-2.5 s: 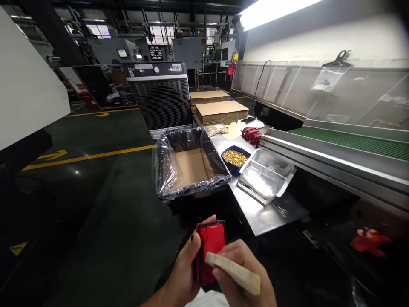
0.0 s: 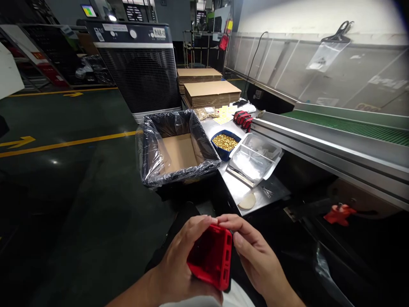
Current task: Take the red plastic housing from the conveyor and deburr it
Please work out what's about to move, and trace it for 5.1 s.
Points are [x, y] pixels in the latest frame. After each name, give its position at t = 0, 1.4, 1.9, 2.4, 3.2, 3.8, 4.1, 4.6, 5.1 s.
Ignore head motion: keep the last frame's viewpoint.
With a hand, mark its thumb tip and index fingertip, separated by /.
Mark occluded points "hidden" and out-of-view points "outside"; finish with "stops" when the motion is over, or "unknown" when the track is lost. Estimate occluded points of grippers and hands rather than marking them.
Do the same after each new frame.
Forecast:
red and black plastic housing: [211, 256] [209, 242] [206, 240] [213, 227] [215, 224] [214, 225] [214, 223] [210, 232] [210, 227]
left hand: [219, 300]/[209, 221] [193, 234]/[199, 209] [189, 217]/[201, 212] [211, 230]/[215, 239] [212, 225]/[210, 221] [204, 215]/[206, 228] [209, 225]/[209, 223] [202, 208]/[200, 228] [209, 227]/[204, 225]
right hand: [236, 237]/[225, 229] [221, 255]/[214, 225] [224, 241]/[208, 229] [217, 239]/[223, 216] [223, 231]/[221, 218] [216, 235]/[222, 219] [220, 232]/[224, 219] [218, 234]/[218, 222] [215, 239]/[215, 222]

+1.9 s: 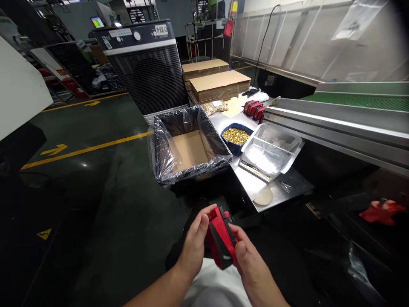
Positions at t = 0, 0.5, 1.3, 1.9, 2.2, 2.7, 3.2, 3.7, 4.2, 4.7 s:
red and black plastic housing: [221, 237] [228, 224] [229, 221] [229, 222] [228, 220] [225, 229] [224, 224] [235, 230] [235, 233] [229, 249]
left hand: [203, 214]/[214, 209] [226, 227]/[230, 237] [227, 223]/[224, 218] [218, 212]/[220, 225] [223, 222]/[223, 220] [215, 206]/[214, 225] [224, 225]/[218, 222] [227, 244]/[217, 219] [233, 257]/[216, 202] [204, 234]/[221, 200]
right hand: [240, 240]/[223, 226] [233, 236]/[238, 213] [239, 228]/[235, 215] [231, 233]/[236, 215] [236, 230]/[239, 216] [233, 232]/[232, 219] [230, 237]/[230, 219] [237, 252]/[265, 205] [238, 259]/[265, 205] [234, 231]/[205, 251]

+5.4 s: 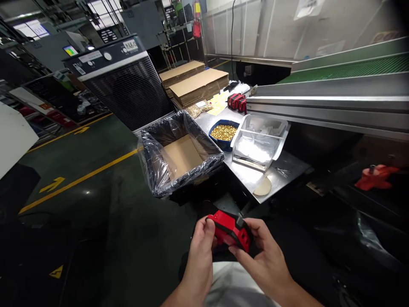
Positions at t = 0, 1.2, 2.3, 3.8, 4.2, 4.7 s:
red and black plastic housing: [228, 232] [246, 239] [243, 254] [230, 236] [220, 242] [218, 240]
small metal clipper: [282, 172] [282, 172] [282, 172] hidden [286, 171] [221, 228]
left hand: [208, 219]/[217, 219] [236, 258]/[230, 227] [252, 293]/[231, 212] [209, 213]/[234, 211] [194, 216]/[216, 209] [191, 218]/[209, 206]
right hand: [234, 245]/[241, 223] [252, 249]/[260, 196] [259, 220]/[240, 223] [279, 173]/[286, 166] [284, 174]/[288, 173] [225, 234]/[222, 234]

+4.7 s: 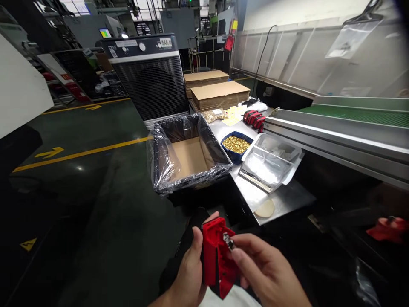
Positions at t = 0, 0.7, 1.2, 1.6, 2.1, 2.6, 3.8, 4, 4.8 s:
red and black plastic housing: [219, 255] [220, 263] [223, 265] [222, 262] [208, 237] [207, 240] [222, 263] [236, 263] [266, 262]
small metal clipper: [229, 243] [218, 247] [223, 247] [242, 232] [289, 202] [286, 195] stops
left hand: [195, 224]/[213, 216] [199, 231]/[211, 220] [200, 231]/[219, 222] [198, 225]/[221, 222] [191, 218]/[208, 224] [197, 219]/[214, 220] [209, 220]/[232, 226] [234, 257]/[219, 215] [259, 306]/[225, 223]
right hand: [232, 251]/[226, 250] [222, 250]/[217, 263] [225, 251]/[220, 260] [246, 243]/[240, 234] [284, 200]/[289, 202] [272, 219]/[271, 219] outside outside/[255, 240] [286, 254]/[252, 249]

